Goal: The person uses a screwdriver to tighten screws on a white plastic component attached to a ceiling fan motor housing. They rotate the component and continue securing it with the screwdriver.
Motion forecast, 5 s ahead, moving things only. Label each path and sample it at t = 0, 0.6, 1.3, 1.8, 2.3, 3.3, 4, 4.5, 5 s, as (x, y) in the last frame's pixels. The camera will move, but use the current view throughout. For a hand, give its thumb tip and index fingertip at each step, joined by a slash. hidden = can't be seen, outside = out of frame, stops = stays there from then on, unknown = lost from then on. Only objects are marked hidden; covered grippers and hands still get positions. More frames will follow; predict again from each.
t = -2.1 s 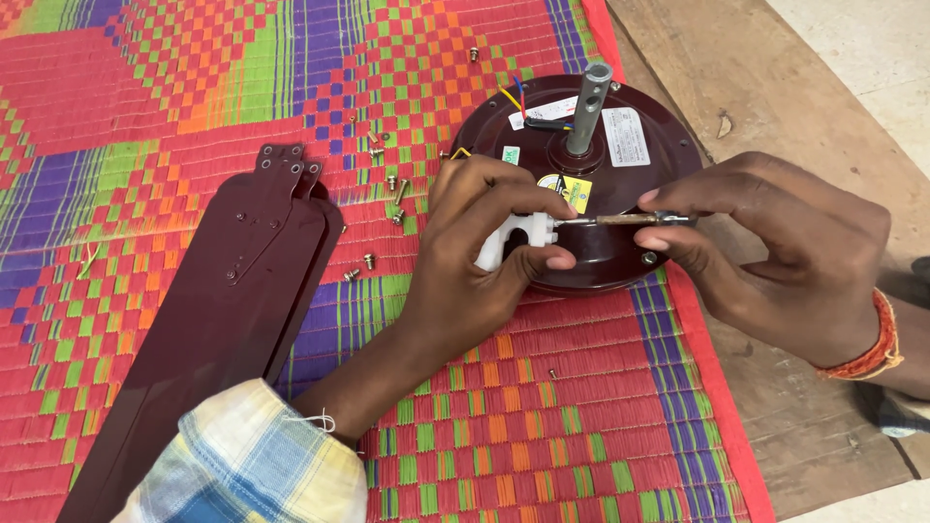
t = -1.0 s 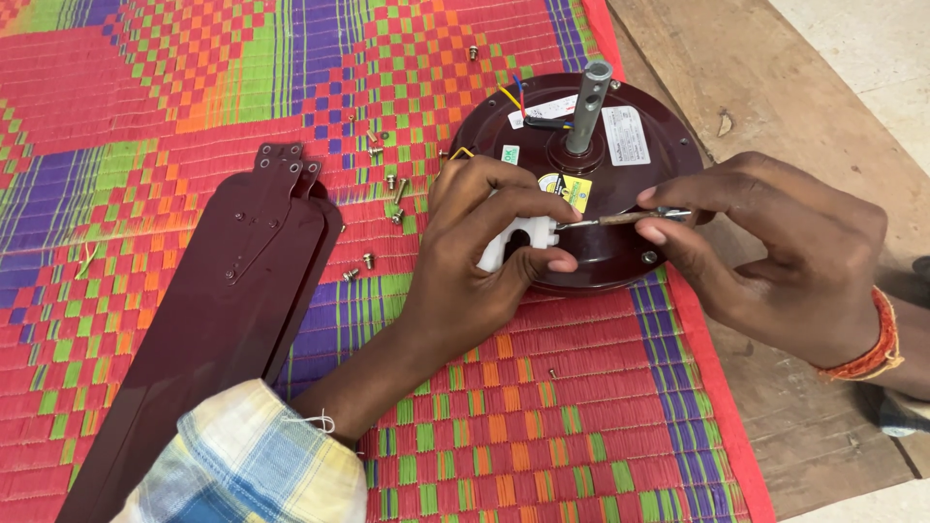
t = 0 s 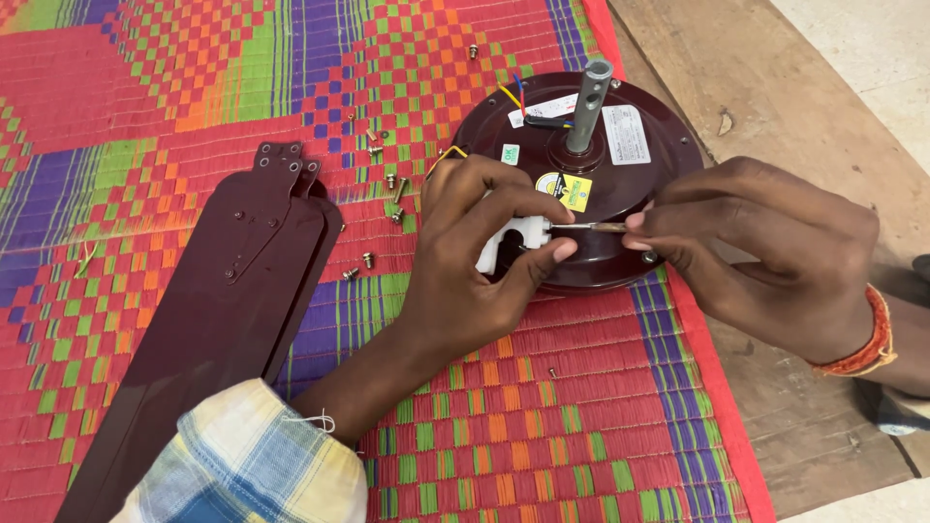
small tester screwdriver: (619, 228) (615, 247) (615, 227) (618, 234) (621, 226) (620, 225) (622, 223) (618, 228) (614, 238)
right hand: (662, 227)/(651, 220) (635, 274)/(626, 260) (652, 235)/(646, 230) (658, 246)/(645, 245) (670, 223)/(658, 224) (674, 212)/(654, 220) (669, 213)/(654, 220) (649, 238)/(655, 229) (639, 237)/(644, 243)

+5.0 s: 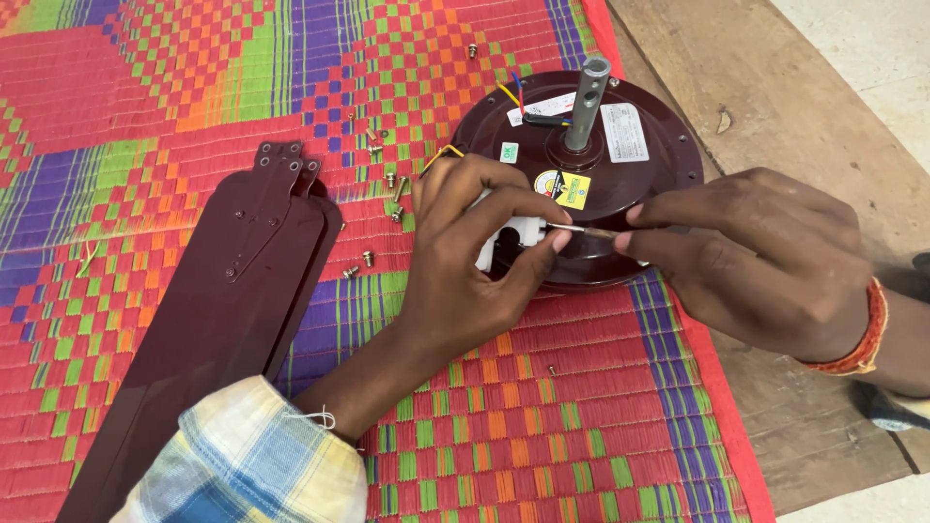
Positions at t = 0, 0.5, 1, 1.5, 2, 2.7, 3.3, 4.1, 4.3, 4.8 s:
right hand: (636, 235)/(642, 240) (649, 236)/(640, 230) (624, 267)/(638, 243) (617, 253)/(638, 248) (648, 235)/(647, 229) (632, 250)/(637, 232) (654, 228)/(645, 233) (631, 265)/(649, 216) (642, 239)/(645, 222) (641, 230)/(639, 229)

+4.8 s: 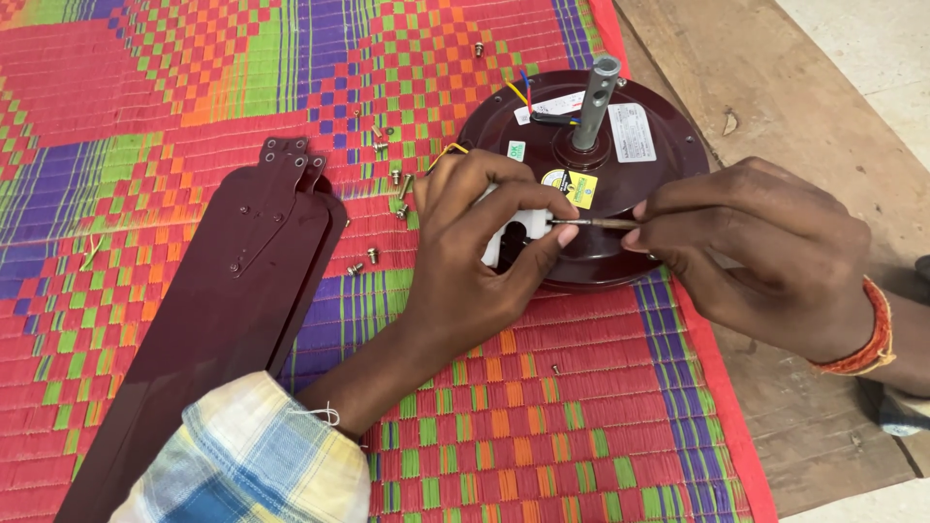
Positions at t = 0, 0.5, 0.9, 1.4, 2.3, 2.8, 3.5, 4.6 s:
white plastic capacitor and terminal block with wires: (506, 224) (508, 224) (523, 213) (550, 228) (550, 215) (545, 194) hidden (518, 193)
small tester screwdriver: (619, 224) (619, 229) (629, 206) (633, 206) (626, 218) (627, 215) (624, 227) (633, 221)
left hand: (573, 235)/(563, 217) (575, 241)/(561, 196) (549, 219)/(534, 185) (523, 245)/(564, 195) (516, 219)/(541, 155) (534, 215)/(591, 160) (537, 223)/(601, 144) (524, 171)/(519, 152)
right hand: (646, 233)/(644, 231) (626, 244)/(634, 226) (643, 211)/(653, 190) (638, 214)/(653, 195) (630, 228)/(641, 217) (637, 224)/(643, 210) (638, 237)/(648, 224) (640, 227)/(642, 212)

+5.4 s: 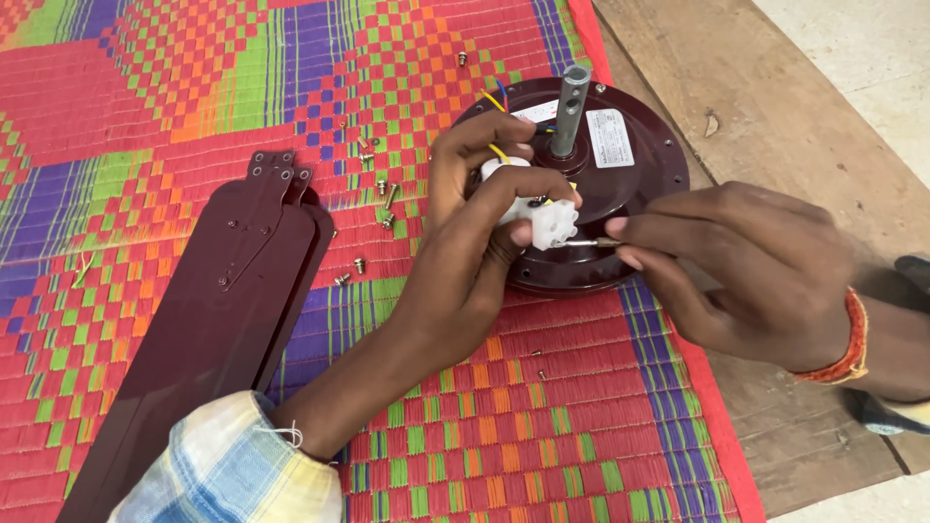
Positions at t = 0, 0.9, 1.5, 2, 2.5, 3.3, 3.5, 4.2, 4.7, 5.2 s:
white plastic capacitor and terminal block with wires: (523, 206) (533, 213) (521, 219) (529, 224) (522, 219) (520, 219) (531, 228) (529, 202) (502, 206) (501, 202)
small tester screwdriver: (618, 243) (627, 252) (607, 227) (608, 230) (599, 224) (595, 225) (604, 236) (606, 214) (587, 200) (586, 205)
left hand: (521, 223)/(561, 207) (544, 223)/(569, 211) (543, 226)/(563, 196) (569, 255)/(572, 203) (565, 237)/(562, 196) (556, 236)/(558, 191) (564, 247)/(574, 202) (558, 228)/(573, 182) (536, 226)/(537, 172) (535, 226)/(535, 174)
right hand: (634, 252)/(641, 235) (631, 254)/(629, 242) (618, 237)/(617, 227) (629, 233)/(619, 229) (617, 250)/(602, 236) (610, 235)/(603, 220) (601, 232)/(601, 219) (603, 214)/(604, 202) (583, 199)/(579, 184) (574, 209)/(576, 194)

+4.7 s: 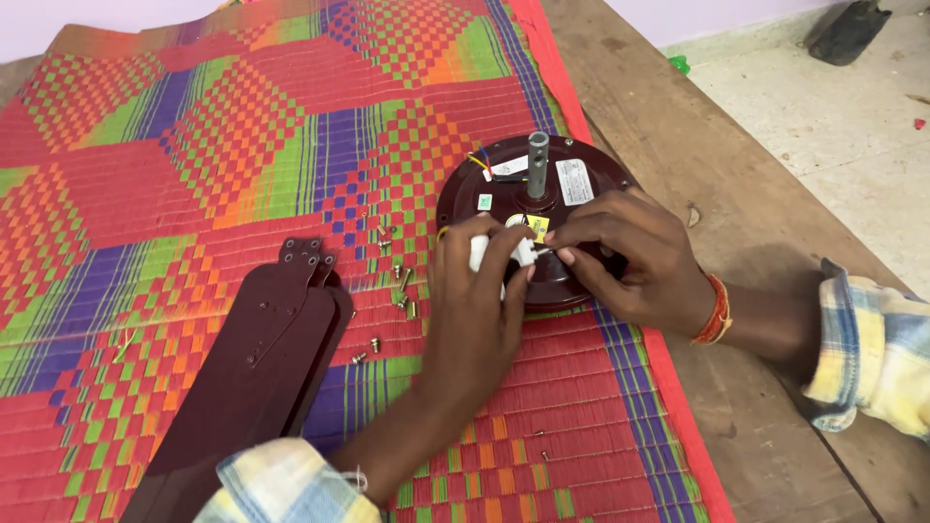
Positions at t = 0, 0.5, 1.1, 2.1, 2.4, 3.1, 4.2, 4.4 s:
white plastic capacitor and terminal block with wires: (497, 256) (497, 253) (501, 255) (493, 250) (505, 247) (512, 249) (523, 253) (523, 253)
small tester screwdriver: (567, 250) (567, 254) (571, 258) (568, 261) (570, 241) (592, 210) (573, 245) (573, 245)
left hand: (526, 272)/(523, 229) (526, 272)/(522, 230) (531, 270)/(532, 233) (530, 263)/(481, 192) (543, 275)/(523, 208) (546, 279)/(522, 225) (544, 286)/(516, 200) (543, 285)/(514, 202)
right hand: (564, 249)/(558, 238) (557, 258)/(557, 245) (569, 262)/(555, 249) (555, 268)/(554, 252) (562, 243)/(565, 239) (590, 205)/(585, 207) (565, 252)/(577, 242) (563, 252)/(576, 242)

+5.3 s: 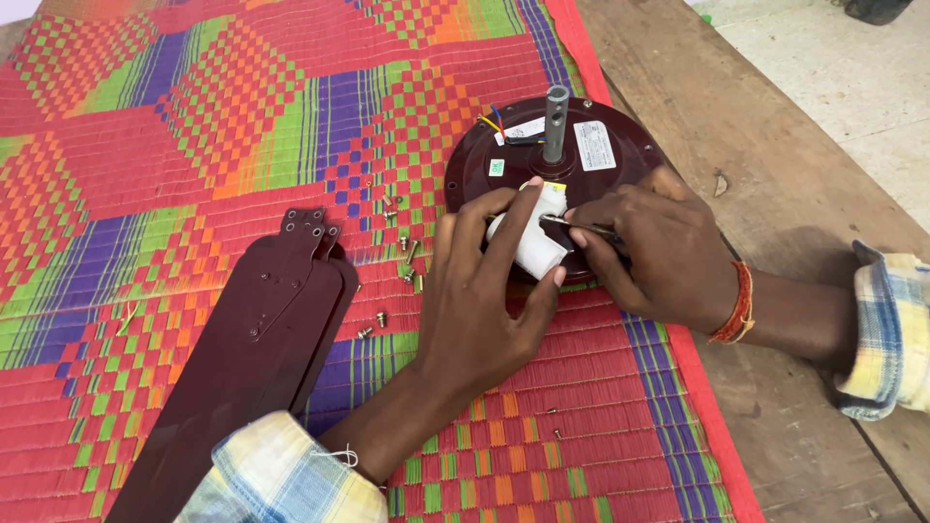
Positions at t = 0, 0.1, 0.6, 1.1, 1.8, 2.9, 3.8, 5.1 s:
white plastic capacitor and terminal block with wires: (533, 235) (534, 235) (535, 236) (535, 237) (542, 239) (521, 225) (558, 247) (558, 258)
small tester screwdriver: (590, 228) (591, 228) (586, 231) (588, 233) (587, 232) (605, 232) (623, 267) (612, 257)
left hand: (559, 272)/(536, 181) (559, 273)/(535, 180) (558, 276)/(535, 184) (556, 275)/(535, 182) (569, 276)/(540, 186) (509, 241)/(512, 184) (580, 287)/(547, 219) (578, 290)/(567, 208)
right hand: (576, 237)/(585, 221) (574, 236)/(586, 223) (574, 242)/(582, 224) (570, 239)/(587, 228) (573, 237)/(589, 227) (581, 245)/(597, 216) (623, 244)/(587, 234) (610, 241)/(580, 233)

